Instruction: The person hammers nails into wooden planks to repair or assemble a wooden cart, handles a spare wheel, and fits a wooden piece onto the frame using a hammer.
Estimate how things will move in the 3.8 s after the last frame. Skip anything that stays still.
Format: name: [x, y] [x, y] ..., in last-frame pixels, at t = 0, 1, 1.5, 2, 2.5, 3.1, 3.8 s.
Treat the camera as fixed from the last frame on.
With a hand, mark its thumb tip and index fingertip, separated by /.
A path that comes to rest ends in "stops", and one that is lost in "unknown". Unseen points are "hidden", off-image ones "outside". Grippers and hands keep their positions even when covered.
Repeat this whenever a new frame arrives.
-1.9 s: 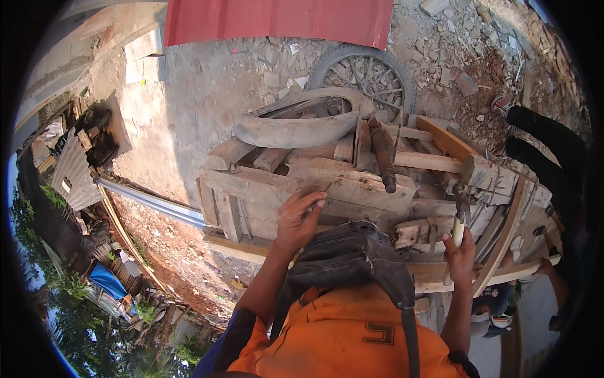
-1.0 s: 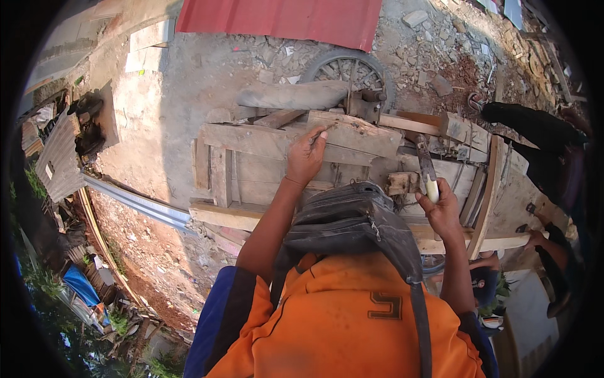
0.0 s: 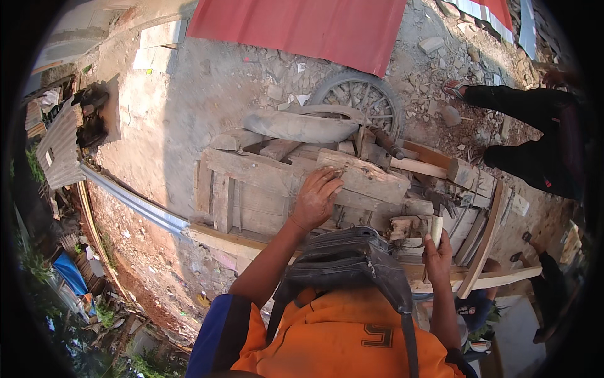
claw hammer with white handle: [438, 220] [442, 205] [446, 214] [449, 218] [441, 196] [438, 223] [430, 220]
metal nail: [340, 172] [338, 206] [340, 203] [342, 201] [344, 198] [285, 159] [310, 163]
left hand: [337, 188]/[339, 179] [343, 214]/[348, 205] [341, 222]/[350, 214] [341, 223]/[355, 212] [346, 208]/[355, 195] [287, 152]/[286, 147] [317, 165]/[316, 159]
right hand: [427, 236]/[429, 228] [431, 217]/[432, 214] [433, 224]/[436, 223] [435, 228]/[439, 228] [431, 207]/[433, 211] [427, 241]/[433, 235] [424, 242]/[430, 233]

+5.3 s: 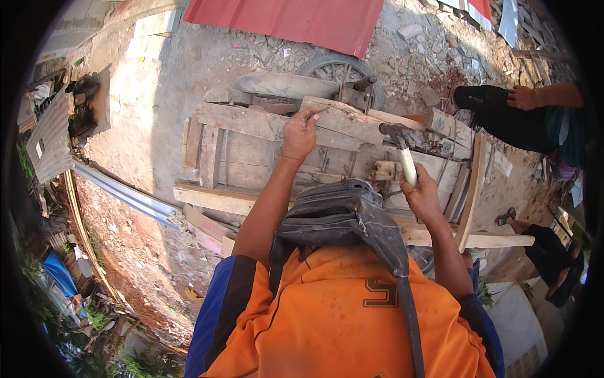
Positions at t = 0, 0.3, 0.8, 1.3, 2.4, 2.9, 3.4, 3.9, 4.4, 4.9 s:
claw hammer with white handle: [406, 156] [399, 155] [397, 155] [356, 157] [335, 151] [332, 154] [340, 147] [375, 128] [382, 127] [378, 121]
left hand: [316, 116]/[315, 110] [317, 115]/[315, 109] [318, 119]/[320, 112] [315, 121]/[319, 113] [312, 120]/[317, 112] [315, 118]/[320, 111] [316, 119]/[320, 110] [324, 119]/[321, 106] [229, 198]/[230, 200] [233, 194]/[245, 181]
right hand: [404, 180]/[407, 168] [399, 181]/[403, 168] [394, 173]/[400, 157] [368, 175]/[376, 161] [350, 169]/[362, 158] [352, 169]/[363, 156] [356, 163]/[368, 151] [378, 152]/[385, 145] [391, 149]/[394, 128] [389, 143]/[389, 122]

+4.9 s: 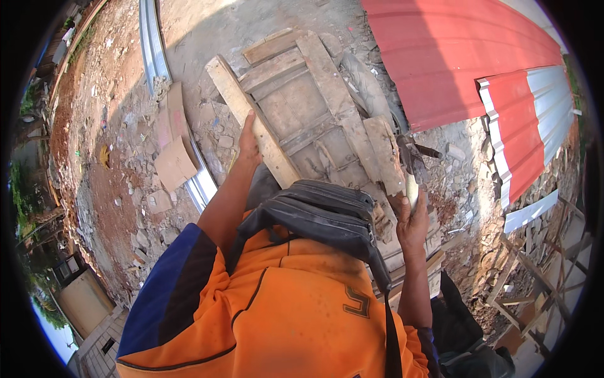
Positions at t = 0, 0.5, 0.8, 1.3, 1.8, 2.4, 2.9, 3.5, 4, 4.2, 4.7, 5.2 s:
claw hammer with white handle: [412, 178] [415, 179] [418, 177] [420, 171] [426, 190] [425, 182] [405, 165] [407, 183] [387, 218] [397, 233] [394, 211] [402, 173]
left hand: [253, 111]/[268, 113] [253, 111]/[266, 113] [254, 110]/[266, 113] [254, 110]/[266, 113] [255, 109]/[266, 112] [250, 110]/[262, 111] [255, 109]/[266, 111] [250, 111]/[265, 114] [240, 116]/[250, 117] [234, 117]/[241, 120] [237, 116]/[247, 119] [249, 113]/[265, 115]
right hand: [404, 197]/[416, 185] [409, 194]/[419, 182] [412, 193]/[424, 180] [413, 186]/[422, 175] [414, 193]/[424, 179] [409, 192]/[422, 178] [405, 186]/[414, 177] [403, 192]/[413, 176] [380, 229]/[388, 223] [387, 239]/[391, 236] [390, 220]/[397, 210] [398, 192]/[407, 182]

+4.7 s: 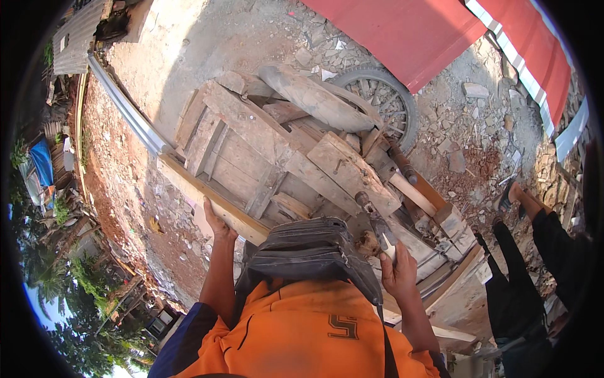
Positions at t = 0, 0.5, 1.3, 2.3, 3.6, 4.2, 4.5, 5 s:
claw hammer with white handle: [385, 240] [379, 197] [385, 193] [383, 181] [379, 172] [396, 202] [397, 196] [369, 159]
left hand: [204, 200]/[218, 191] [211, 192]/[228, 182] [211, 191]/[227, 178] [213, 188]/[228, 176] [219, 183]/[232, 171] [214, 188]/[232, 175] [213, 188]/[230, 175] [210, 191]/[227, 178]
right hand: [381, 254]/[390, 238] [379, 222]/[390, 205] [378, 217]/[389, 203] [377, 216]/[393, 202] [379, 195]/[397, 191] [374, 217]/[392, 205] [362, 207]/[382, 199] [368, 209]/[389, 204]

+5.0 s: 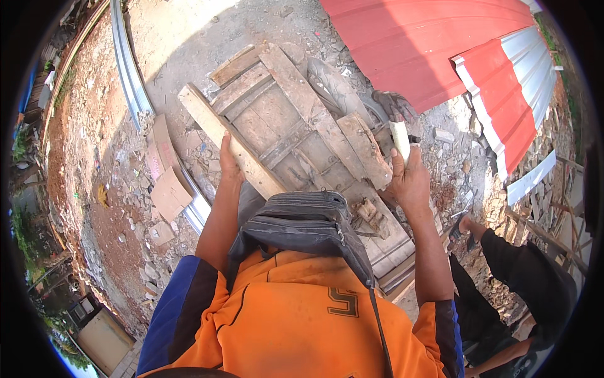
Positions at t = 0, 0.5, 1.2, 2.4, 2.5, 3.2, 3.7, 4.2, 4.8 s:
claw hammer with white handle: [398, 129] [419, 193] [421, 228] [402, 239] [397, 245] [393, 251] [402, 213] [415, 188] [399, 190]
left hand: [228, 132]/[244, 130] [223, 135]/[236, 134] [215, 143]/[213, 144] [353, 145]/[359, 124] [351, 143]/[356, 127] [355, 156]/[354, 127] [358, 157]/[355, 129] [351, 151]/[352, 125] [354, 151]/[358, 127]
right hand: [391, 165]/[403, 167] [408, 207]/[404, 215] [411, 232]/[405, 237] [392, 248]/[392, 255] [387, 254]/[388, 261] [383, 256]/[381, 263] [401, 224]/[393, 231] [413, 201]/[402, 211] [402, 198]/[393, 208]

